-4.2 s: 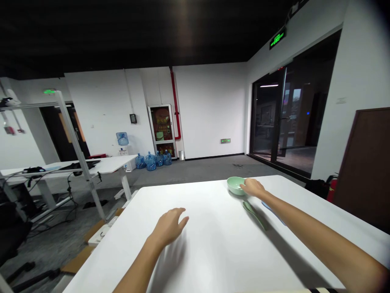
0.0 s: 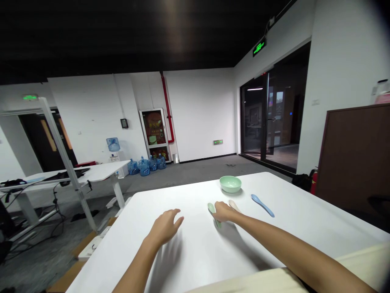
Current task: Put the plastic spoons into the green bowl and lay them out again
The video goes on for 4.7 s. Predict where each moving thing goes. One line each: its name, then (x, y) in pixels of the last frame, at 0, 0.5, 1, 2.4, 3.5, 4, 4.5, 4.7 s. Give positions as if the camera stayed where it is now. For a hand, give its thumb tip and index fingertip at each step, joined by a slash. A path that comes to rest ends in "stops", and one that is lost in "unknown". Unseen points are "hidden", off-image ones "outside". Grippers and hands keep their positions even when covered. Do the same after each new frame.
beige plastic spoon: (235, 206) (235, 206) (235, 206) (235, 206) (233, 187) (232, 184) (231, 187) (234, 188)

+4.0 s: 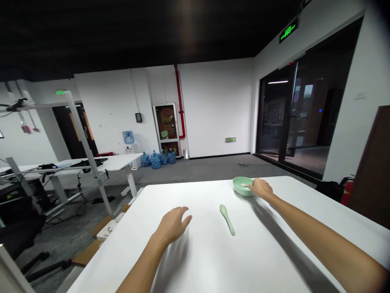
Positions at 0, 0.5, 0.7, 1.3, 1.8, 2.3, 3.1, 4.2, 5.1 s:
beige plastic spoon: (248, 186) (247, 190) (251, 192) (251, 192) (251, 192) (251, 192) (245, 189) (289, 204) (291, 210)
right hand: (251, 186)/(253, 187) (250, 187)/(253, 190) (254, 186)/(257, 188) (265, 208)/(264, 200) (267, 209)/(267, 200) (263, 201)/(264, 198) (247, 188)/(251, 189) (297, 215)/(299, 218) (295, 219)/(299, 220)

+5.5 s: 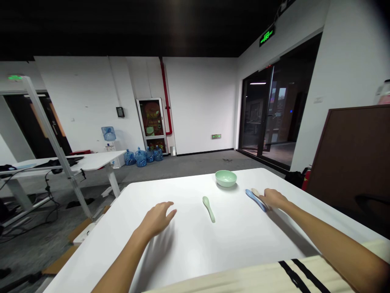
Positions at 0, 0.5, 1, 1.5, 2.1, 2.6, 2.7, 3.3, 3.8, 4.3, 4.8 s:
blue plastic spoon: (256, 199) (254, 196) (239, 203) stops
right hand: (259, 196)/(265, 200) (255, 201)/(256, 199) (240, 205)/(247, 208) (239, 206)/(246, 209) (238, 187)/(242, 184) (238, 200)/(241, 193) (239, 200)/(241, 193) (239, 199)/(241, 193) (241, 196)/(243, 190) (256, 193)/(263, 197) (266, 202)/(267, 201)

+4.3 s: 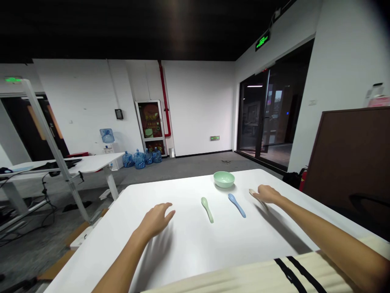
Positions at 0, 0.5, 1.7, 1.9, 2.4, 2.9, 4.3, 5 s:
beige plastic spoon: (255, 194) (256, 196) (223, 182) (223, 182) (227, 184) (227, 184) (224, 182) (224, 181)
right hand: (253, 193)/(260, 197) (262, 202)/(263, 201) (223, 181)/(227, 182) (224, 179)/(228, 183) (235, 187)/(239, 184) (238, 197)/(241, 191) (225, 181)/(229, 181) (224, 183)/(227, 186)

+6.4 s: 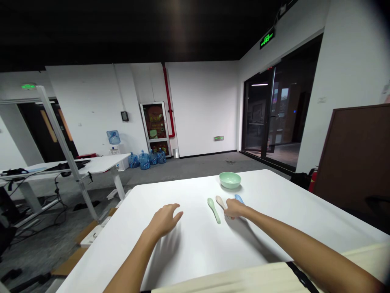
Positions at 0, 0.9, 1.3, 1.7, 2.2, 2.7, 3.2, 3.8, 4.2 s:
green plastic spoon: (214, 210) (212, 206) (239, 193) (259, 195) (261, 199) (263, 202) hidden hidden hidden
right hand: (229, 216)/(231, 216) (214, 212)/(215, 209) (244, 198)/(247, 200) (265, 200)/(265, 201) (268, 205)/(267, 204) (257, 193)/(262, 196) (240, 198)/(241, 190) (240, 201)/(241, 193) (238, 197)/(239, 194)

